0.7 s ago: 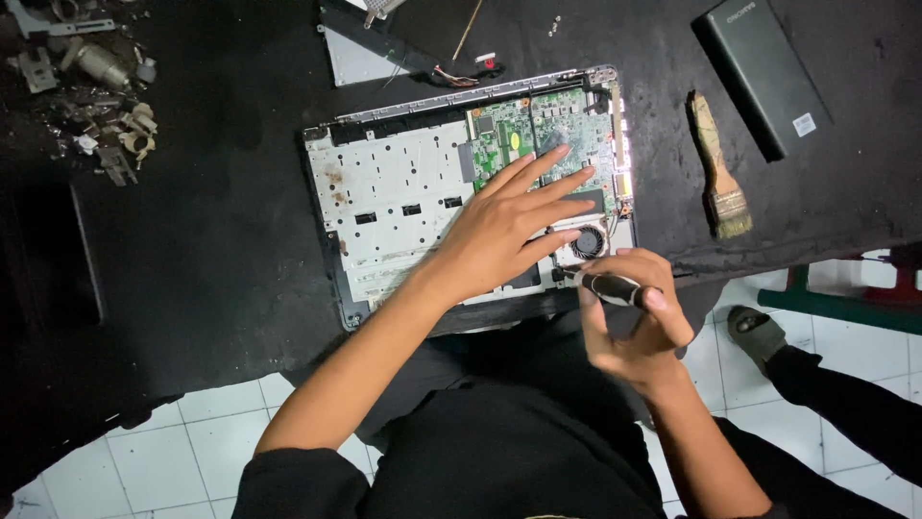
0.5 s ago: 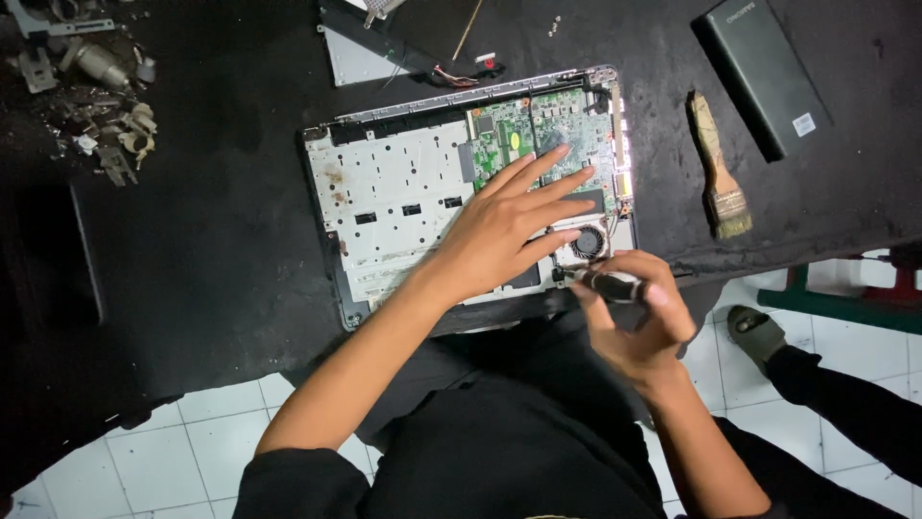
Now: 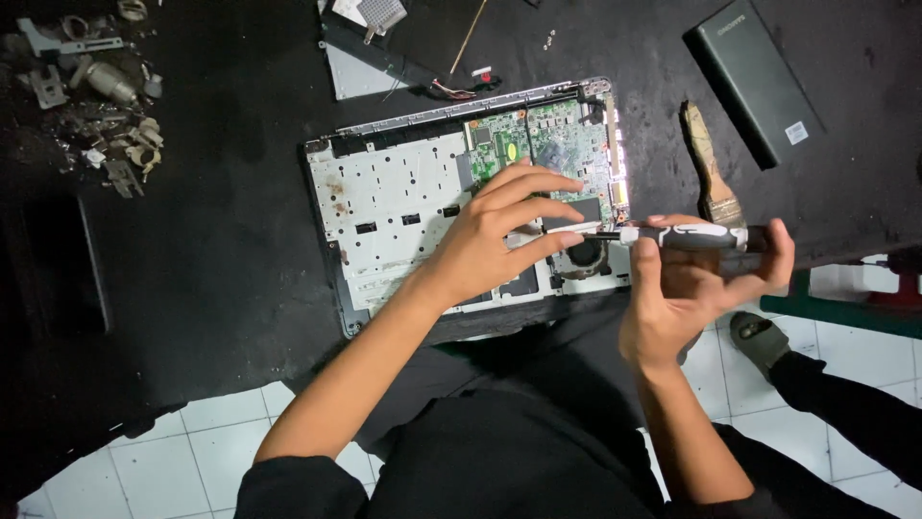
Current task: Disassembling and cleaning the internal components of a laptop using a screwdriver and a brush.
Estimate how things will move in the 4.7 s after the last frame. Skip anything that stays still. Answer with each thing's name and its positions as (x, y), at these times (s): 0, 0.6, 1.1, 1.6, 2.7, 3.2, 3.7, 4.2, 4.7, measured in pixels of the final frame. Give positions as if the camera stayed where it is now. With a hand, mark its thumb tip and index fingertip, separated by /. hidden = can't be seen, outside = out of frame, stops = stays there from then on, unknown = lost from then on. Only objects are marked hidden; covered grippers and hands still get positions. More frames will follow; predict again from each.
black and white screwdriver: (683, 236) (664, 231) (670, 238) (779, 223) (633, 174) stops
wooden-handled paintbrush: (710, 170) (710, 170) (710, 170) (710, 170) (723, 152) (607, 257) (604, 252) (573, 275) (572, 264)
small laptop cooling fan: (582, 252) (582, 252) (582, 252) (582, 252) (519, 239) (518, 234) (519, 231) (517, 231) (514, 238)
left hand: (575, 240)/(581, 221) (567, 174)/(565, 156) (559, 30)/(555, 26) (608, 184)/(599, 168) (516, 237)/(531, 205) (529, 268)/(523, 206) (507, 248)/(521, 202) (454, 211)/(525, 203) (429, 224)/(516, 216)
right hand: (649, 232)/(771, 231) (632, 230)/(733, 220) (634, 237)/(727, 234) (738, 214)/(911, 209) (718, 174)/(752, 179) (579, 256)/(584, 245) (589, 247)/(592, 236) (538, 268)/(546, 252) (539, 256)/(546, 241)

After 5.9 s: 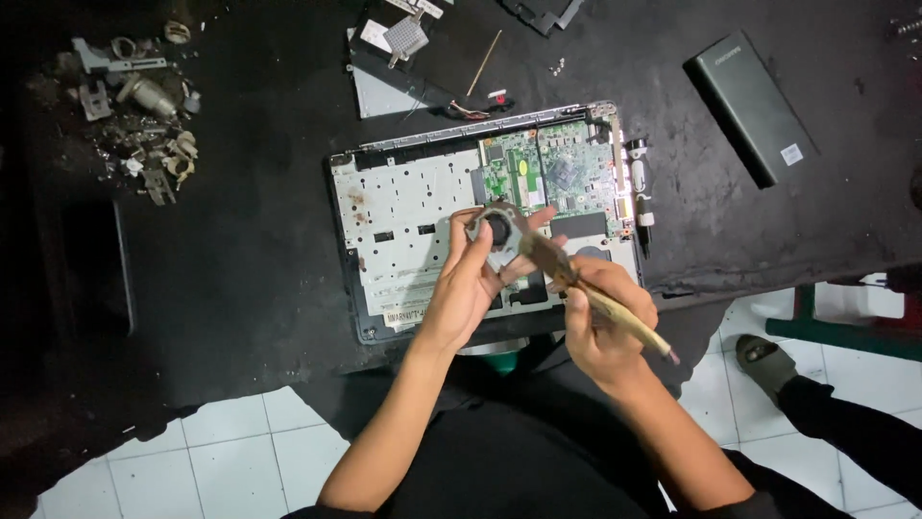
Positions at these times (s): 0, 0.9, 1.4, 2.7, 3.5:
wooden-handled paintbrush: (591, 293) (579, 262) (567, 293) (606, 288) (573, 335)
small laptop cooling fan: (498, 235) (503, 244) (508, 252) (506, 255) (513, 273)
left hand: (486, 224)/(489, 224) (433, 225)/(507, 211) (424, 253)/(532, 220) (447, 247)/(539, 201) (456, 255)/(552, 243)
right hand: (572, 282)/(582, 273) (574, 255)/(572, 245) (529, 284)/(533, 271) (582, 278)/(592, 265) (544, 337)/(545, 323)

